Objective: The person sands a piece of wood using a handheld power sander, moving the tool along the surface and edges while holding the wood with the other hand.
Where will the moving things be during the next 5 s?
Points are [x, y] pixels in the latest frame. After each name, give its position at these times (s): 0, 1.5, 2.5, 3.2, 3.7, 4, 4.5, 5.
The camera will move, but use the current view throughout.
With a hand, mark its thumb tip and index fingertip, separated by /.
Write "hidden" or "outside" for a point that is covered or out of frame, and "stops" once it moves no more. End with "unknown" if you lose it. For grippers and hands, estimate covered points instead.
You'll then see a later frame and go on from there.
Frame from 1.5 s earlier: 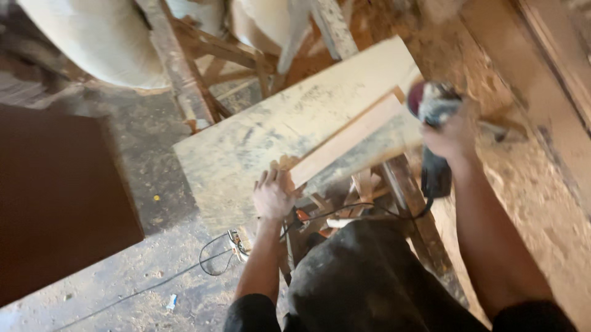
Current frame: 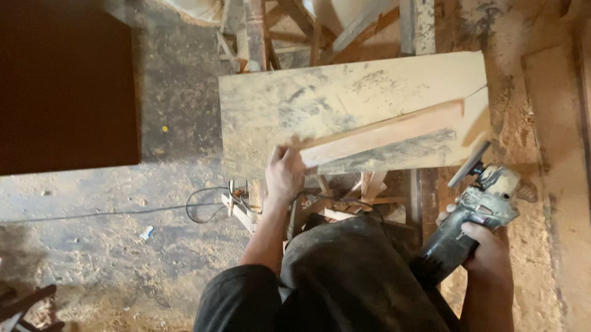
slotted light wooden bar: [379, 136] [371, 138] [369, 132] [370, 131] [372, 133] [367, 134] [368, 134] [360, 138]
corded angle grinder with red sanding disc: [469, 219] [417, 202] [358, 180] [353, 173] [334, 166] [339, 167] [345, 171] [397, 169]
right hand: [466, 229]/[469, 198] [406, 210]/[413, 186] [348, 184]/[347, 166] [341, 181]/[363, 151] [324, 171]/[321, 158] [327, 174]/[332, 158] [331, 175]/[354, 147] [382, 168]/[390, 152]

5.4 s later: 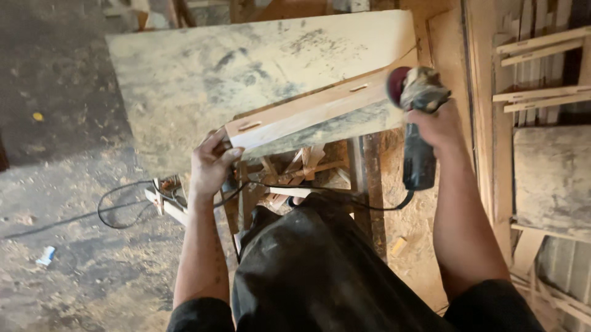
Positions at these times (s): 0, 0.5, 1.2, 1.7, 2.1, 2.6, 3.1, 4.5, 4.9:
slotted light wooden bar: [316, 110] [316, 109] [319, 100] [335, 115] [343, 114] [350, 98] [355, 103] [359, 109] [360, 107]
corded angle grinder with red sanding disc: [420, 124] [446, 128] [442, 166] [424, 169] [410, 175] [383, 164] [366, 156] [331, 153] [350, 154]
left hand: [240, 151]/[233, 126] [242, 152]/[235, 125] [244, 138]/[233, 114] [265, 135]/[250, 112] [260, 142]/[252, 112] [291, 122]/[271, 112] [290, 131]/[278, 115] [293, 139]/[282, 116] [290, 140]/[282, 117]
right hand: [409, 118]/[416, 101] [442, 114]/[451, 105] [439, 157]/[446, 148] [418, 166]/[428, 148] [412, 184]/[399, 163] [373, 180]/[374, 155] [359, 169]/[358, 149] [327, 163]/[328, 140] [341, 163]/[340, 145]

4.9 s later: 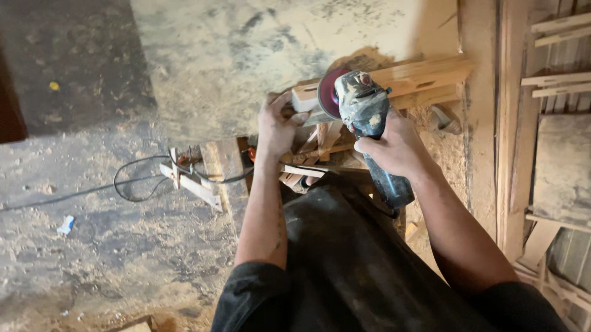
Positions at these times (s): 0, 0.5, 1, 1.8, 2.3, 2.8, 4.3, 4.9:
slotted light wooden bar: [383, 83] [366, 87] [371, 86] [373, 86] [387, 80] [388, 80] [368, 86] [384, 93]
corded angle grinder with red sanding disc: [370, 134] [414, 126] [477, 115] [460, 143] [370, 125] [354, 115] [461, 130] [484, 143]
left hand: [306, 117]/[298, 91] [297, 118]/[291, 94] [297, 119]/[288, 98] [299, 104]/[285, 70] [305, 102]/[292, 86] [308, 102]/[296, 92] [291, 105]/[287, 92] [302, 113]/[296, 90]
right hand: [360, 143]/[359, 124] [403, 132]/[404, 113] [465, 114]/[471, 101] [458, 144]/[467, 129] [362, 140]/[359, 119] [344, 125]/[342, 104] [450, 128]/[458, 117] [484, 137]/[488, 129]

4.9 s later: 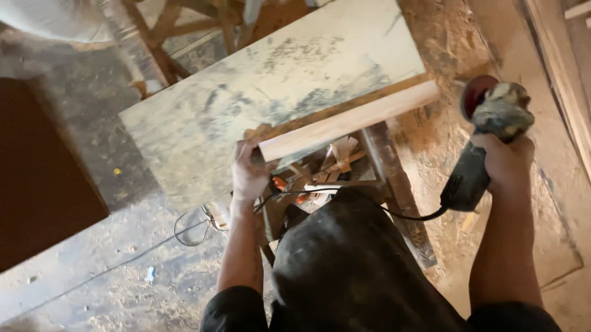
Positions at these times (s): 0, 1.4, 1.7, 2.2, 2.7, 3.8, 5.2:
slotted light wooden bar: [349, 121] [312, 121] [302, 120] [279, 131] [296, 130] [293, 130] [319, 105]
corded angle grinder with red sanding disc: [482, 143] [332, 178] [295, 169] [278, 146] [278, 162] [286, 167] [464, 164]
left hand: [276, 158]/[264, 142] [249, 157]/[231, 152] [243, 161]/[230, 148] [247, 157]/[225, 143] [245, 160]/[231, 140] [237, 155]/[228, 139] [287, 135]/[268, 105]
right hand: [479, 137]/[485, 126] [327, 191]/[323, 162] [290, 179]/[284, 164] [268, 149]/[264, 137] [271, 167]/[266, 153] [274, 172]/[274, 160] [468, 164]/[471, 151]

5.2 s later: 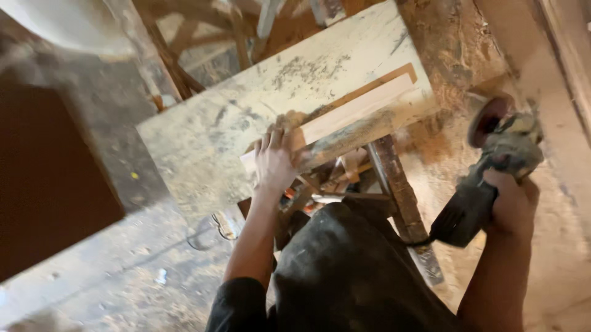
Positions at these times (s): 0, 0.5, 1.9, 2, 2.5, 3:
slotted light wooden bar: [332, 120] [323, 109] [311, 94] [314, 95] [313, 97] [309, 102]
corded angle grinder with red sanding disc: [486, 175] [467, 204] [462, 211] [463, 213] [464, 219] [478, 270]
left hand: [303, 150]/[283, 122] [294, 149]/[283, 120] [287, 132]/[275, 119] [289, 133]/[278, 116] [288, 136]/[276, 116] [281, 166]/[253, 145]
right hand: [491, 175]/[493, 161] [473, 204]/[464, 188] [471, 212]/[459, 197] [470, 214]/[460, 197] [469, 219]/[461, 202] [485, 279]/[472, 250]

